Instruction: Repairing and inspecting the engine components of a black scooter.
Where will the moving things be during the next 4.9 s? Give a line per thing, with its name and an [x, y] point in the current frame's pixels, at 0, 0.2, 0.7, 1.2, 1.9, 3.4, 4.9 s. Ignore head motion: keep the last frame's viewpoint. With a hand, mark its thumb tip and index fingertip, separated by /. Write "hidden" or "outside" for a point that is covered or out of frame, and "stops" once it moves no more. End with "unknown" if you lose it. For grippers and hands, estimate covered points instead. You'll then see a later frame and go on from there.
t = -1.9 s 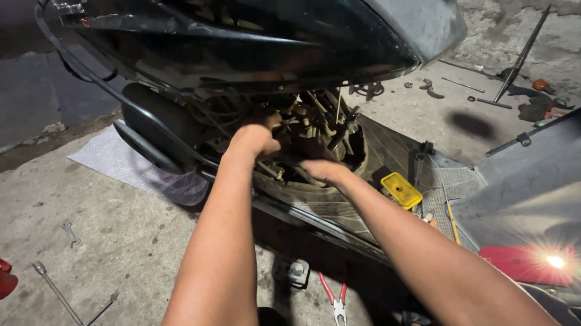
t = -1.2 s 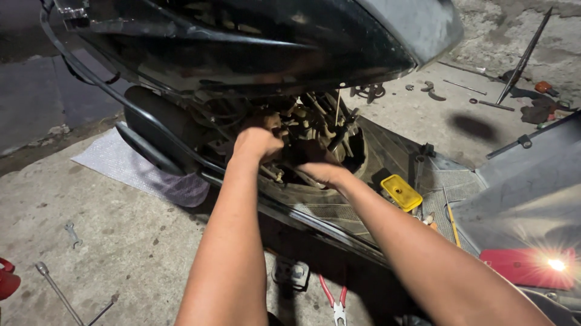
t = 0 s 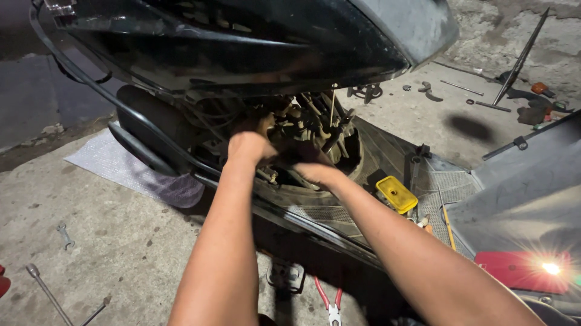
left hand: [277, 153]/[270, 115] [274, 154]/[271, 115] [276, 145]/[268, 132] [278, 153]/[271, 134] [282, 157]/[265, 158] [276, 155]/[265, 144] [259, 151]/[248, 149]
right hand: [289, 166]/[285, 165] [289, 162]/[285, 162] [293, 163]/[285, 163] [294, 174]/[294, 162] [360, 116]/[371, 88] [415, 71]/[410, 66] [295, 164]/[290, 156]

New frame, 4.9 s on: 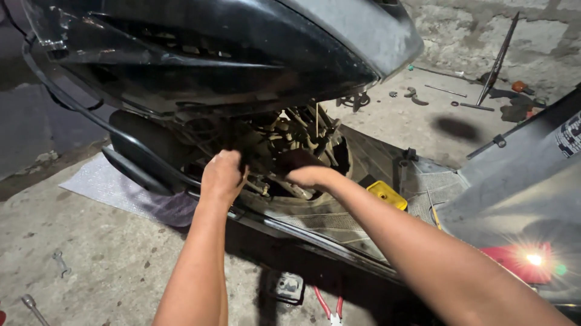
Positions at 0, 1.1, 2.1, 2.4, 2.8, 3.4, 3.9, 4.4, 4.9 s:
left hand: [246, 165]/[236, 164] [250, 168]/[237, 162] [249, 155]/[252, 137] [248, 156]/[250, 136] [265, 159]/[247, 163] [219, 206]/[219, 198] [218, 180]/[215, 173] [186, 155]/[192, 158] [206, 178]/[195, 173]
right hand: [284, 176]/[279, 167] [279, 173]/[292, 178] [281, 179]/[280, 172] [278, 174]/[282, 171] [294, 153]/[289, 144] [324, 194]/[321, 197] [307, 186]/[298, 183] [296, 196]/[283, 183] [280, 190]/[278, 180]

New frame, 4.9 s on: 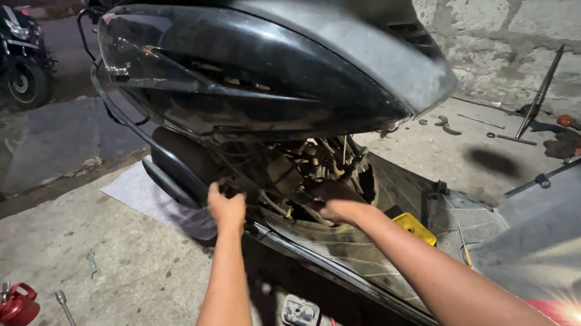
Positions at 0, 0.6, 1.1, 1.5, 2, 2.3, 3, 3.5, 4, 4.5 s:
left hand: [240, 189]/[230, 183] [234, 188]/[230, 181] [239, 176]/[241, 179] [236, 179]/[233, 187] [259, 206]/[262, 212] [331, 237]/[325, 237] [359, 173]/[356, 178] [361, 158]/[367, 151] [350, 174]/[343, 171] [339, 185]/[329, 177]
right hand: [310, 205]/[308, 195] [317, 208]/[307, 195] [323, 211]/[305, 197] [319, 214]/[313, 196] [319, 212]/[310, 195] [317, 213]/[322, 213] [412, 148]/[405, 150] [426, 127]/[415, 117] [382, 118]/[371, 116] [385, 238]/[382, 228]

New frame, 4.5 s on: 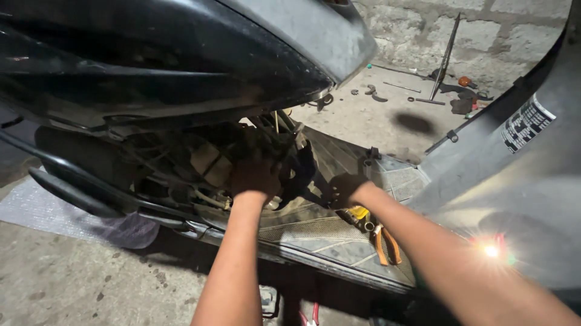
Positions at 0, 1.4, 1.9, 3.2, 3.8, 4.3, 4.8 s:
yellow plastic tray: [358, 212] [358, 212] [358, 212] [384, 189] [365, 196] stops
left hand: [279, 165]/[269, 159] [278, 161]/[272, 159] [277, 161]/[270, 158] [273, 162]/[267, 165] [273, 163]/[266, 159] [258, 188]/[248, 173] [249, 190]/[240, 187]
right hand: [332, 210]/[329, 201] [331, 167]/[326, 166] [301, 158]/[304, 157] [373, 169]/[381, 161] [294, 170]/[295, 167] [296, 179]/[295, 175] [292, 179]/[293, 176]

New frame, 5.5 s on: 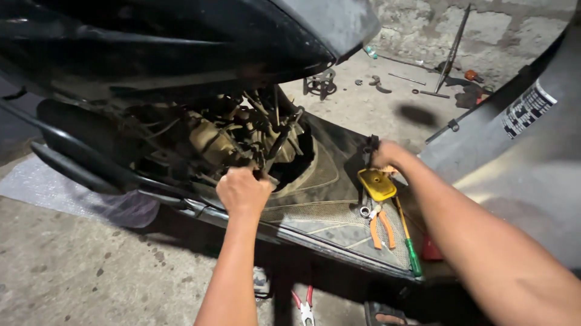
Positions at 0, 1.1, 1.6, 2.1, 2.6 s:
yellow plastic tray: [377, 184] hidden hidden hidden [364, 187]
left hand: [257, 178]/[249, 179] [267, 173]/[254, 168] [267, 168]/[253, 167] [263, 172]/[253, 166] [247, 178]/[246, 175]
right hand: [372, 161]/[378, 158] [288, 140]/[287, 126] [296, 152]/[296, 135] [298, 148]/[295, 135] [282, 125]/[290, 117]

